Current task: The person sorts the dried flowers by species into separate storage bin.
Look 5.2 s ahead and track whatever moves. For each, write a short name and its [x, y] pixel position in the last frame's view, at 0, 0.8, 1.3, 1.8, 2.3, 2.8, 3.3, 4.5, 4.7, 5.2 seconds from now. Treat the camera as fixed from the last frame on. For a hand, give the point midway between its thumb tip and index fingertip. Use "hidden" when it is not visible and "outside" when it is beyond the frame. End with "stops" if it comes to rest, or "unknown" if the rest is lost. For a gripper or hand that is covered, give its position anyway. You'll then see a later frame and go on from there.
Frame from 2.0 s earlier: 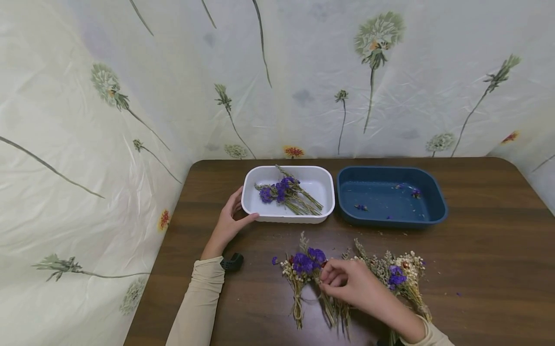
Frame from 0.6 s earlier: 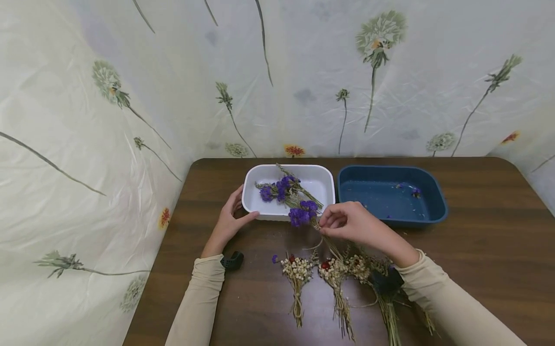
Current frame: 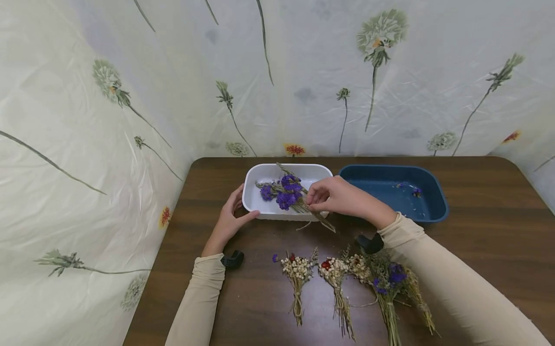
purple dried flower bunch: [300, 203] [281, 197] [277, 202] [274, 202] [273, 202] [277, 204] stops
right hand: [318, 207] [298, 194] [295, 197] [298, 200] [296, 201] [296, 199] [301, 196] [344, 220] [352, 229] [368, 249]

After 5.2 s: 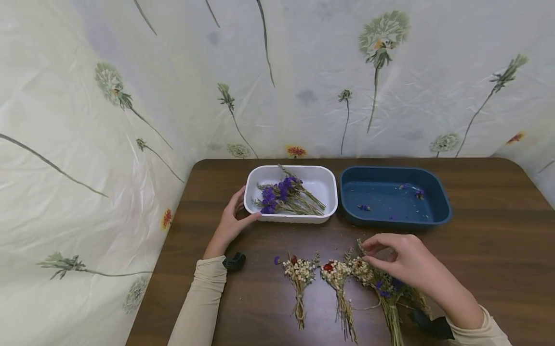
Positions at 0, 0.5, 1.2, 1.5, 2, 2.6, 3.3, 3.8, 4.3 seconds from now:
purple dried flower bunch with grey sprigs: [388, 292] [388, 292] [388, 292] [388, 292] [388, 293] [392, 291] [387, 288] [386, 287] [385, 279]
right hand: [370, 251] [391, 271] [399, 289] [396, 292] [396, 292] [403, 287] [398, 295] [396, 295] [396, 285]

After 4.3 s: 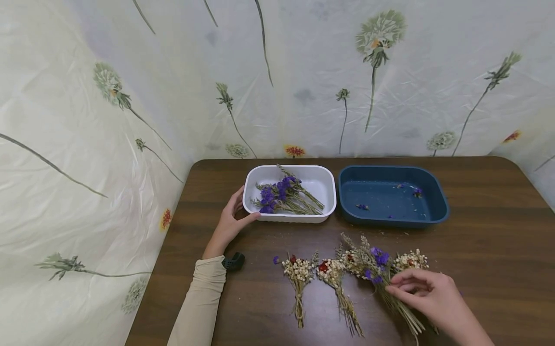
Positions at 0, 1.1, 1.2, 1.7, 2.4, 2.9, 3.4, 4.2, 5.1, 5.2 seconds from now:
purple dried flower bunch with grey sprigs: [384, 277] [387, 278] [389, 276] [394, 278] [370, 255] [354, 232] [335, 209] [308, 190] [284, 188] [284, 188]
right hand: [395, 282] [403, 284] [405, 284] [410, 285] [385, 260] [366, 236] [350, 215] [322, 192] [297, 189] [297, 189]

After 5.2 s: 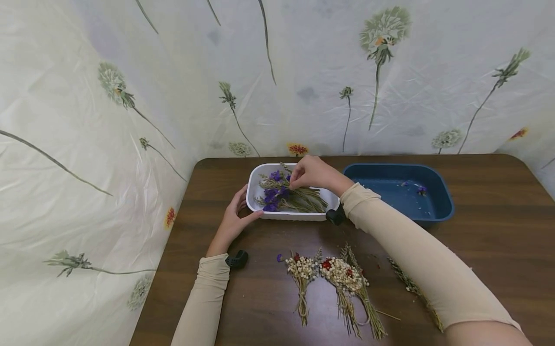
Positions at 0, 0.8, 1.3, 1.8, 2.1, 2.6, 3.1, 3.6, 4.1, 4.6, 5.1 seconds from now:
left hand: [266, 197] [267, 196] [266, 197] [263, 196] [255, 199] [268, 226] [291, 252] [291, 256] [308, 277] stops
right hand: [300, 187] [304, 191] [305, 193] [339, 177] [384, 172] [455, 188] [453, 201] [452, 205] [457, 205] stops

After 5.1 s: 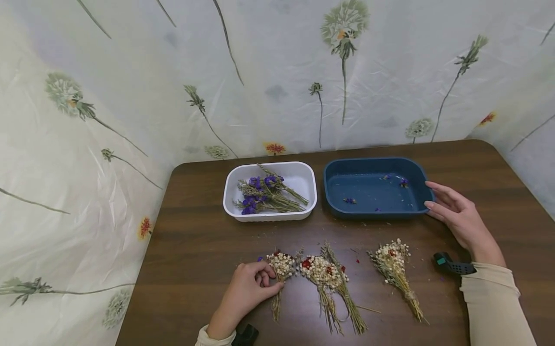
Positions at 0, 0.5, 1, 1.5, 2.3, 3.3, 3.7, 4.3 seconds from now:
small cream and red dried flower bunch: [280, 274] [280, 271] [281, 271] [281, 268] [281, 267] [277, 261] [278, 253] [296, 224]
left hand: [289, 278] [288, 276] [287, 275] [285, 274] [283, 272] [281, 267] [283, 260] [300, 233]

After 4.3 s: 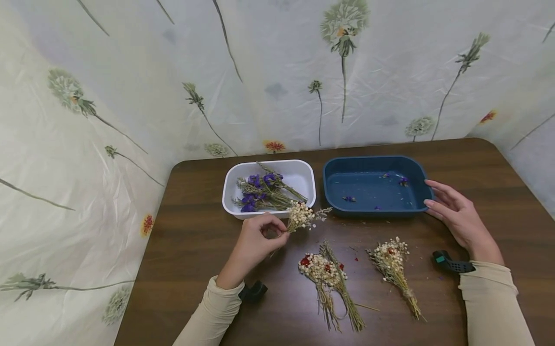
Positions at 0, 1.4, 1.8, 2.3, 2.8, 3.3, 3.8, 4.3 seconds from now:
small cream and red dried flower bunch: [294, 222] [347, 178] [360, 176] [364, 174] [366, 182] [363, 186] stops
left hand: [298, 231] [348, 186] [360, 183] [366, 181] [369, 185] [366, 192] stops

